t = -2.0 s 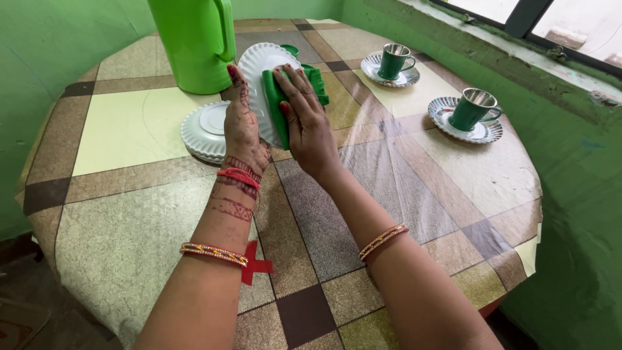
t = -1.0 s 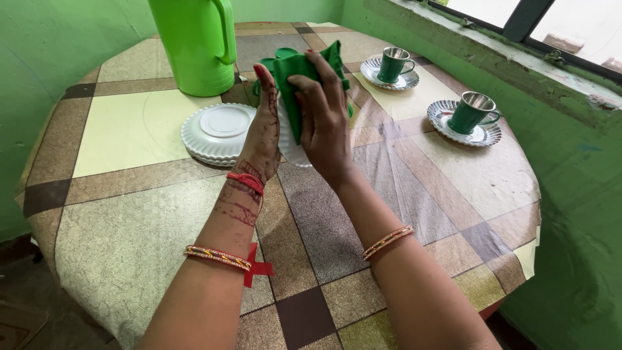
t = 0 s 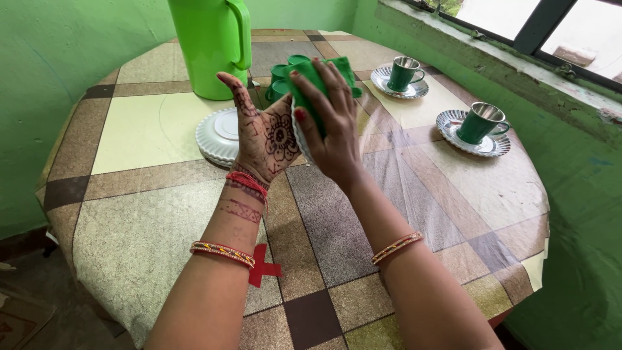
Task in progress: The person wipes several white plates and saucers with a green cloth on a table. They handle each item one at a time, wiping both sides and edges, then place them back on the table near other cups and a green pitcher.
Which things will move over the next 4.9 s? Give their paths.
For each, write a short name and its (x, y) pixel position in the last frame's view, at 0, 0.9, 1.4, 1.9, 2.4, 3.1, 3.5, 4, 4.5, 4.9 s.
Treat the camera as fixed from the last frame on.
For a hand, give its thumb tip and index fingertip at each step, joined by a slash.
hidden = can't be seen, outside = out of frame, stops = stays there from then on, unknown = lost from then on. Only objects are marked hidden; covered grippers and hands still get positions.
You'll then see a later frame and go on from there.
white fluted saucer with silver face: (321, 122) (333, 130) (333, 126) (333, 130) (331, 136) (335, 137) (340, 131) stops
green cloth: (321, 86) (352, 103) (373, 98) (370, 99) (354, 99) (352, 101) (369, 108) (367, 100) stops
left hand: (214, 86)/(309, 76) (222, 78)/(334, 80) (202, 77)/(304, 54) (219, 75)/(319, 87) (241, 73)/(329, 97) (321, 135)/(330, 120) (296, 91)/(330, 83) (226, 73)/(335, 96) (220, 77)/(331, 85) (214, 76)/(323, 69)
right hand: (300, 107)/(297, 74) (361, 86)/(351, 81) (372, 85)/(372, 89) (364, 88)/(369, 84) (348, 92)/(353, 83) (359, 89)/(351, 80) (385, 93)/(370, 97) (381, 86)/(372, 86) (382, 85)/(368, 88) (383, 85)/(369, 91)

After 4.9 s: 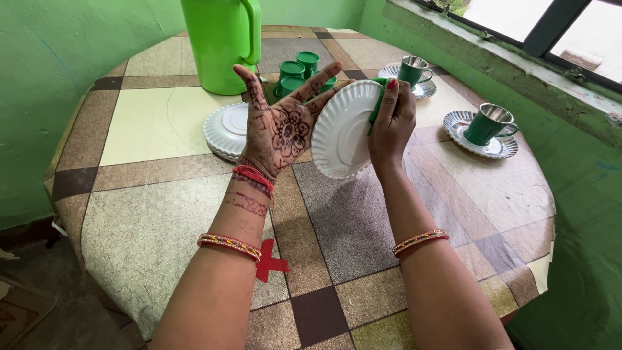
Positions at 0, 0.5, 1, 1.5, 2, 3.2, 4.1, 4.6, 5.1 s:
white fluted saucer with silver face: (351, 129) (350, 130) (350, 130) (350, 129) (351, 128) (343, 135) (346, 120) (299, 79) (268, 73)
green cloth: (379, 101) (379, 101) (378, 101) (379, 100) (380, 99) (359, 95) (377, 93) (335, 123) (324, 135)
left hand: (229, 71)/(338, 67) (230, 70)/(337, 66) (228, 69)/(336, 67) (228, 70)/(334, 66) (230, 69)/(332, 64) (323, 139)/(347, 122) (335, 113)/(339, 99) (277, 83)/(274, 68) (249, 72)/(245, 60)
right hand: (396, 84)/(381, 90) (397, 85)/(381, 88) (395, 85)/(381, 88) (396, 85)/(382, 87) (398, 83)/(387, 84) (357, 88)/(358, 76) (388, 76)/(377, 72) (344, 98)/(338, 113) (314, 114)/(318, 118)

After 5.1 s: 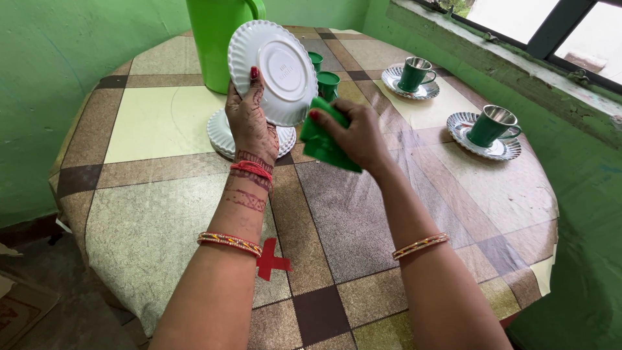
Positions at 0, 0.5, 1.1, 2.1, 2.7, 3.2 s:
white fluted saucer with silver face: (273, 73) (310, 88) (334, 99) (347, 137) (328, 122) (331, 120)
green cloth: (328, 136) (333, 98) (374, 98) (330, 115) (326, 119) (353, 112)
left hand: (255, 72)/(250, 60) (267, 83)/(283, 79) (292, 83)/(305, 77) (306, 122)/(310, 129) (294, 103)/(306, 107) (314, 110)/(316, 99)
right hand: (319, 114)/(323, 119) (303, 110)/(320, 70) (362, 88)/(384, 72) (308, 111)/(318, 95) (302, 121)/(299, 95) (340, 114)/(346, 87)

